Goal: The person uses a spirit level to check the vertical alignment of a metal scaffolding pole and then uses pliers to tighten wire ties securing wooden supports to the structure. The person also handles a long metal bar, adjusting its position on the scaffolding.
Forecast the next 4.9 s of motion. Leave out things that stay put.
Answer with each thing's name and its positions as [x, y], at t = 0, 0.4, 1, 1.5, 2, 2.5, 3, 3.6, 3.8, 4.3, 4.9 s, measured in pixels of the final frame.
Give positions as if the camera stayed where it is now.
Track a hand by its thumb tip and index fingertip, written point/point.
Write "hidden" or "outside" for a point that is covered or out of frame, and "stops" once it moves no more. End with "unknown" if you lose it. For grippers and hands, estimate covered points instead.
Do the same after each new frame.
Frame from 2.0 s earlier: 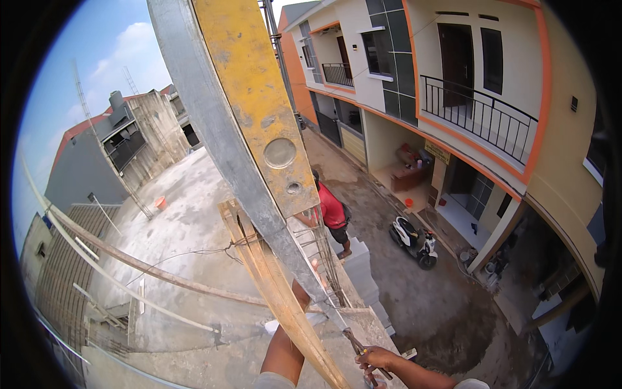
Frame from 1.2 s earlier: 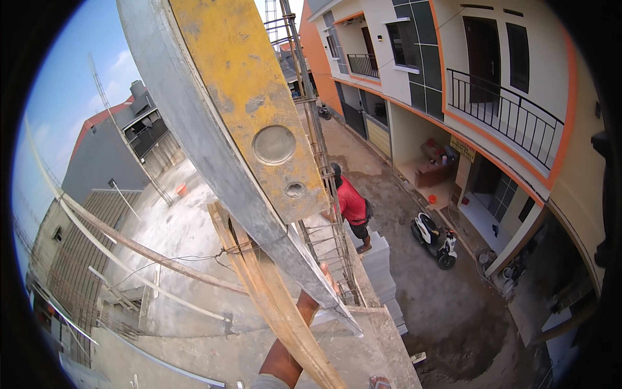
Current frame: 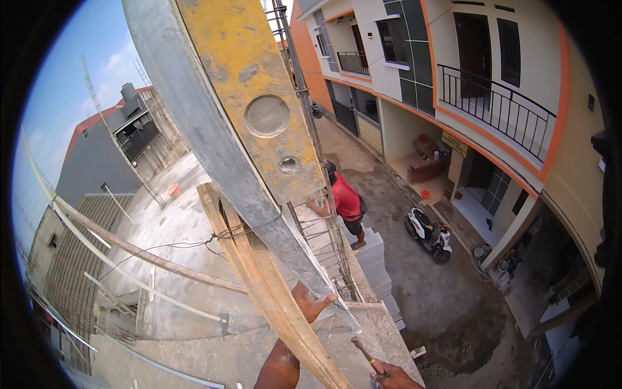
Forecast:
pliers with red and yellow handles: [369, 357] [367, 352] [359, 337] [352, 326] [351, 326] [350, 327] [354, 323] [359, 319] [356, 320] [352, 319] [343, 334]
right hand: [375, 376]/[376, 366] [371, 373]/[373, 358] [373, 361]/[367, 345] [360, 356]/[361, 338] [351, 360]/[357, 337] [351, 349]/[372, 329] [363, 344]/[377, 328] [375, 338]/[378, 323] [372, 336]/[374, 321] [368, 336]/[369, 321] [345, 363]/[348, 352]

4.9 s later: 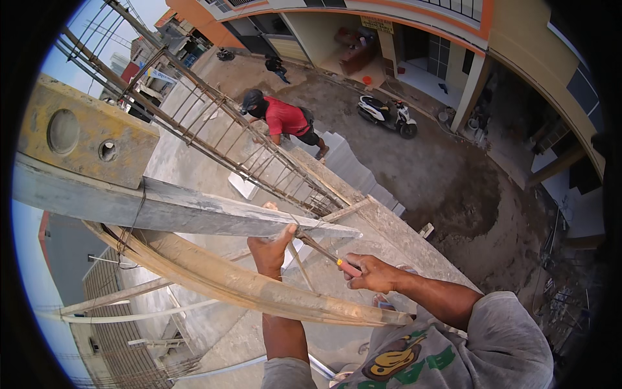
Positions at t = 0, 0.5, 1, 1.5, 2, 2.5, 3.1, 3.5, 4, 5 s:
pliers with red and yellow handles: [331, 258] [328, 261] [328, 261] [329, 260] [327, 259] [328, 259] [377, 271] [399, 269] [397, 269] [403, 268]
left hand: [294, 226]/[269, 206] [294, 227]/[268, 207] [294, 228]/[267, 207] [294, 229]/[268, 208] [294, 230]/[267, 207] [293, 229]/[266, 208] [296, 228]/[268, 209] [300, 225]/[268, 206] [313, 225]/[274, 213] [306, 240]/[276, 219]
right hand: [348, 286]/[347, 273] [345, 290]/[330, 281] [349, 288]/[331, 283] [352, 285]/[332, 283] [353, 282]/[331, 284] [352, 281]/[329, 283] [398, 294]/[395, 286] [415, 285]/[413, 276] [412, 280]/[410, 274] [411, 281]/[415, 277]

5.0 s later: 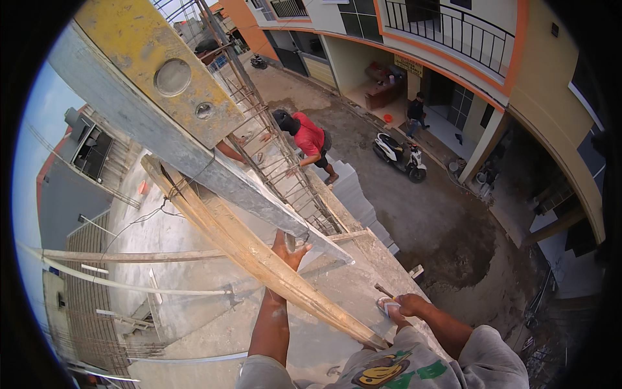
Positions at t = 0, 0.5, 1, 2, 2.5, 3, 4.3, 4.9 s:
pliers with red and yellow handles: [389, 295] [394, 292] [399, 294] [394, 288] [411, 291] [404, 297] [368, 156] hidden
left hand: [309, 246]/[286, 222] [307, 243]/[276, 223] [297, 227]/[286, 214] [259, 229]/[262, 214] [196, 217]/[225, 186] [225, 247]/[249, 227] [208, 202]/[234, 150] [218, 156]/[260, 133]
right hand: [395, 307]/[398, 305] [401, 306]/[401, 301] [405, 306]/[407, 303] [398, 305]/[401, 299] [414, 304]/[416, 300] [398, 317]/[402, 311] [302, 35]/[330, 56] unknown

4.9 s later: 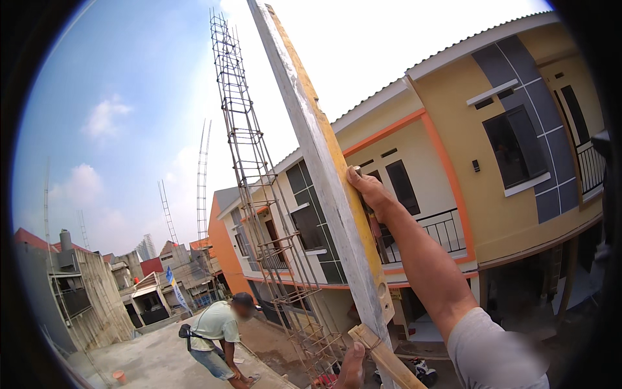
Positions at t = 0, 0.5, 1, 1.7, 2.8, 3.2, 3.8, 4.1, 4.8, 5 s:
pliers with red and yellow handles: [369, 204] [424, 244] [445, 343] [448, 293] [380, 194] [394, 197] [418, 297] [421, 362] [389, 372] [385, 373]
yellow spirit level: [332, 160] [389, 198] [440, 269] [413, 265] [342, 164] [374, 221] [351, 264] stops
left hand: [355, 346]/[367, 336] [353, 347]/[366, 334] [349, 343]/[366, 328] [363, 341]/[375, 320] [372, 343]/[380, 323] [365, 345]/[377, 319] [343, 338]/[371, 309] [352, 335]/[377, 307] [332, 329]/[387, 314] [331, 323]/[387, 311]
right hand: [349, 167]/[342, 185] [394, 226]/[396, 220] [426, 345]/[430, 332] [426, 272]/[430, 262] [335, 147]/[347, 151] [336, 144]/[343, 142] [399, 258]/[403, 251] [405, 345]/[413, 335] [376, 367]/[385, 343] [372, 369]/[382, 345]

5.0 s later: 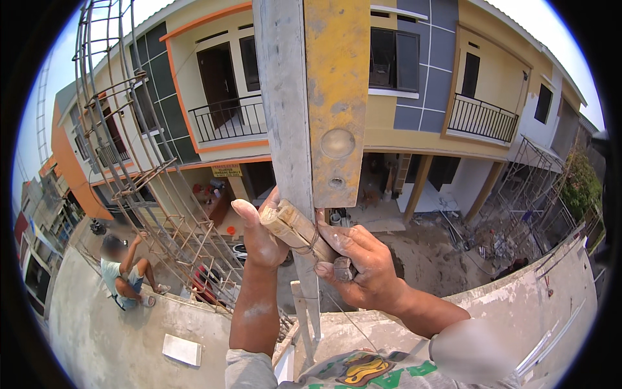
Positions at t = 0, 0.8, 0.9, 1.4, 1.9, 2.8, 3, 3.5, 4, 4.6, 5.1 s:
pliers with red and yellow handles: [344, 272] [331, 273] [330, 274] [329, 274] [327, 275] [325, 274] [325, 275] [325, 275] [325, 275] [371, 326] [395, 351]
left hand: [220, 206]/[297, 176] [272, 243]/[283, 184] [275, 243]/[283, 184] [274, 239]/[283, 184] [276, 233]/[283, 189] [273, 238]/[281, 192] stops
right hand: [317, 271]/[323, 228] [308, 275]/[309, 228] [308, 275]/[309, 227] [306, 278]/[306, 229] [303, 278]/[305, 230] [303, 277]/[302, 236] [303, 278]/[302, 235] [303, 279]/[301, 236] [304, 278]/[301, 237] [316, 275]/[324, 231] [400, 306]/[386, 307]

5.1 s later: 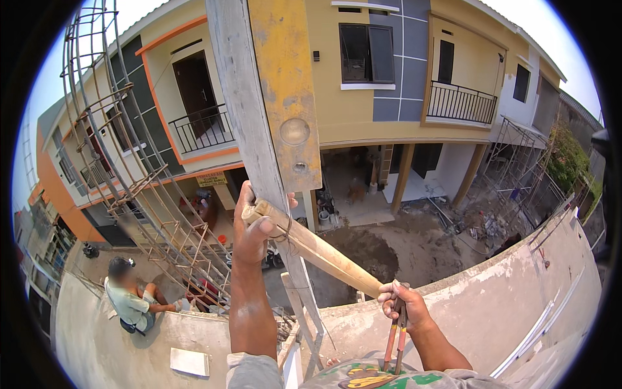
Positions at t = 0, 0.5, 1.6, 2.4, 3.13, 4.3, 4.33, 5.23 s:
pliers with red and yellow handles: [398, 329] [378, 328] [351, 244] [329, 272] [334, 279] [296, 306] [295, 306] [293, 298]
left hand: [269, 224]/[271, 181] [269, 222]/[268, 180] [297, 218]/[278, 187] [301, 216]/[279, 189] [286, 217]/[278, 187] [276, 222]/[271, 192] stops
right hand: [395, 285]/[383, 288] [387, 347]/[386, 342] [410, 275]/[379, 213] [355, 338]/[383, 304] [347, 321]/[350, 297] [286, 341]/[282, 329] [284, 341]/[277, 327] [290, 332]/[266, 316]

